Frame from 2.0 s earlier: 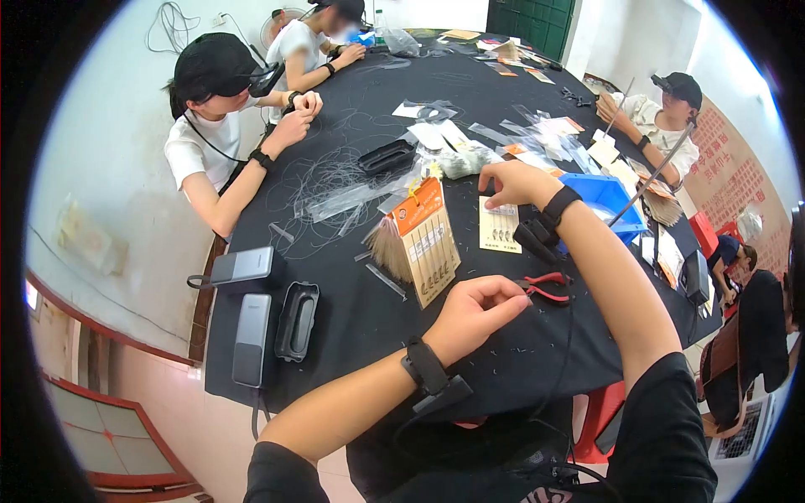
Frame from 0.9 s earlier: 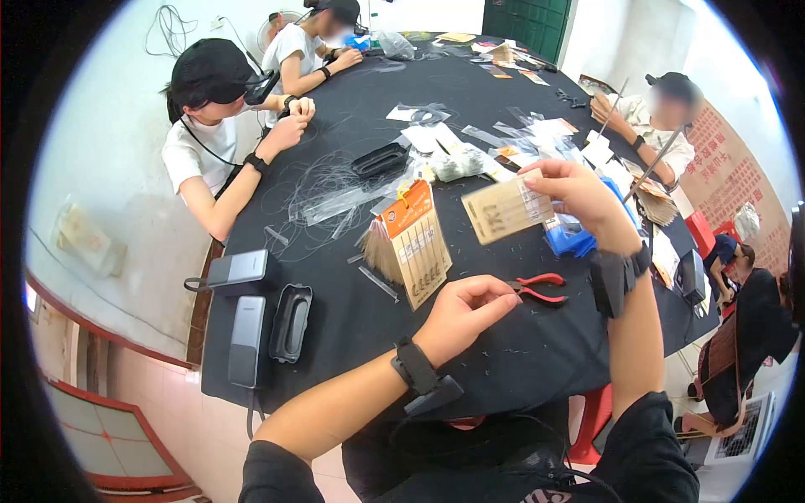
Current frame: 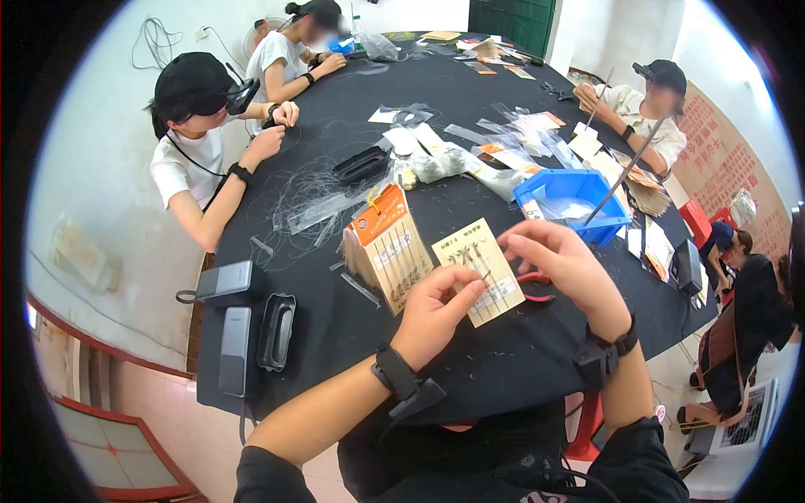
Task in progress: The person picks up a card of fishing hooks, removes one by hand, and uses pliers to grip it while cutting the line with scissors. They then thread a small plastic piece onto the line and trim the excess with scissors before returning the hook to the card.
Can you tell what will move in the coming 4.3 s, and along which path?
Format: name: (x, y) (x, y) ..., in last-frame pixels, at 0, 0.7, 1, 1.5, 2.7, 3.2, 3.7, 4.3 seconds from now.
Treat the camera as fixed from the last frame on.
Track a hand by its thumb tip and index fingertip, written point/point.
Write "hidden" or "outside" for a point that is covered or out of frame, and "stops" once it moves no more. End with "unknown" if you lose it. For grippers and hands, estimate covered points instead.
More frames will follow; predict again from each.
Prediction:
beige card of fishing hooks: (478, 272) (485, 233) (488, 220) (466, 256) (459, 261) (469, 253) (488, 233) (495, 224)
single fishing hook with line: (484, 277) (480, 276) (484, 282) (481, 273) (479, 269) (488, 259) (511, 234) (520, 228)
right hand: (510, 243)/(501, 245) (516, 193)/(515, 208) (524, 208)/(523, 220) (494, 243)/(502, 259) unknown

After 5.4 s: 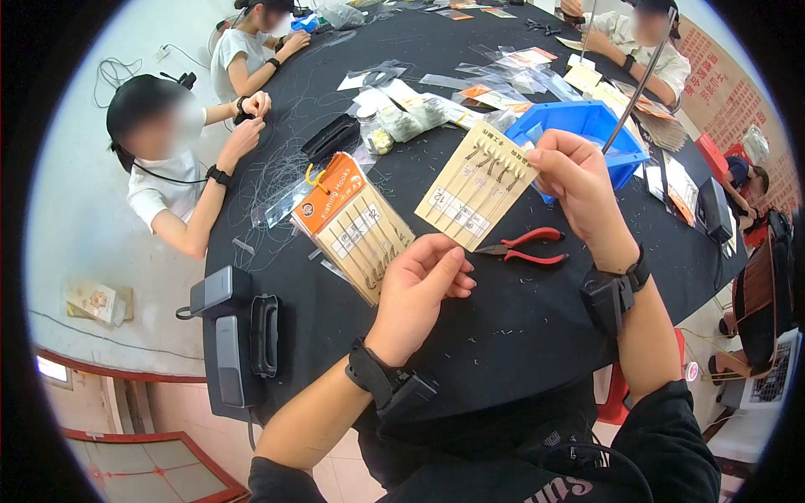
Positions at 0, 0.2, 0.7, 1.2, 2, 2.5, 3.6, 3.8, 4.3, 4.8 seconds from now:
beige card of fishing hooks: (477, 186) (478, 186) (479, 190) (477, 186) (473, 179) (467, 183) (470, 216) (482, 217) (440, 199) (432, 177)
single fishing hook with line: (514, 180) (515, 179) (515, 180) (515, 175) (513, 172) (507, 172) (506, 196) (514, 197) (481, 189) (440, 209)
left hand: (456, 251)/(462, 247) (457, 252)/(465, 250) (459, 253)/(470, 254) (460, 254)/(467, 253) (450, 250)/(457, 249) (454, 254)/(461, 252) (464, 273)/(477, 247) (481, 289)/(495, 259) (473, 273)/(477, 233) (437, 239)/(448, 214)
right hand: (532, 154)/(536, 168) (533, 152)/(535, 166) (531, 153)/(533, 164) (532, 149)/(531, 160) (537, 146)/(532, 154) (530, 147)/(523, 155) (516, 164)/(510, 176) (520, 164)/(515, 175) (502, 170)/(497, 178) (463, 229)/(453, 219)

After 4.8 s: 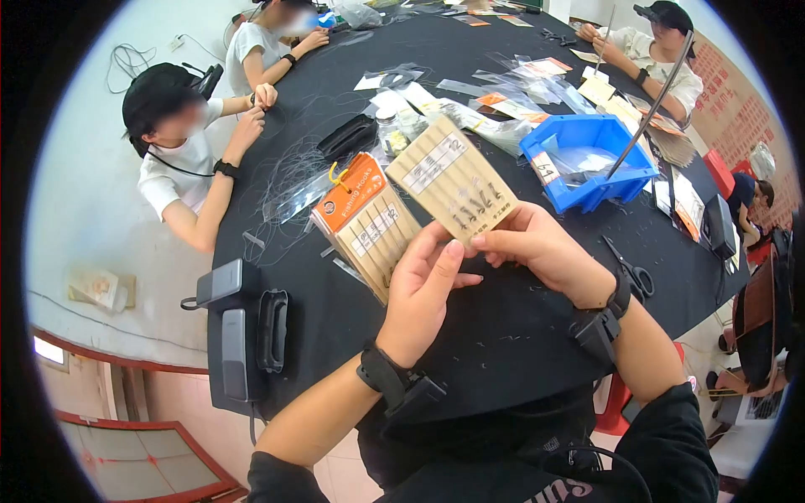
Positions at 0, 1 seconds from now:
beige card of fishing hooks: (452, 182) (435, 205)
single fishing hook with line: (458, 214) (441, 238)
right hand: (479, 235)/(470, 224) (494, 233)/(502, 239)

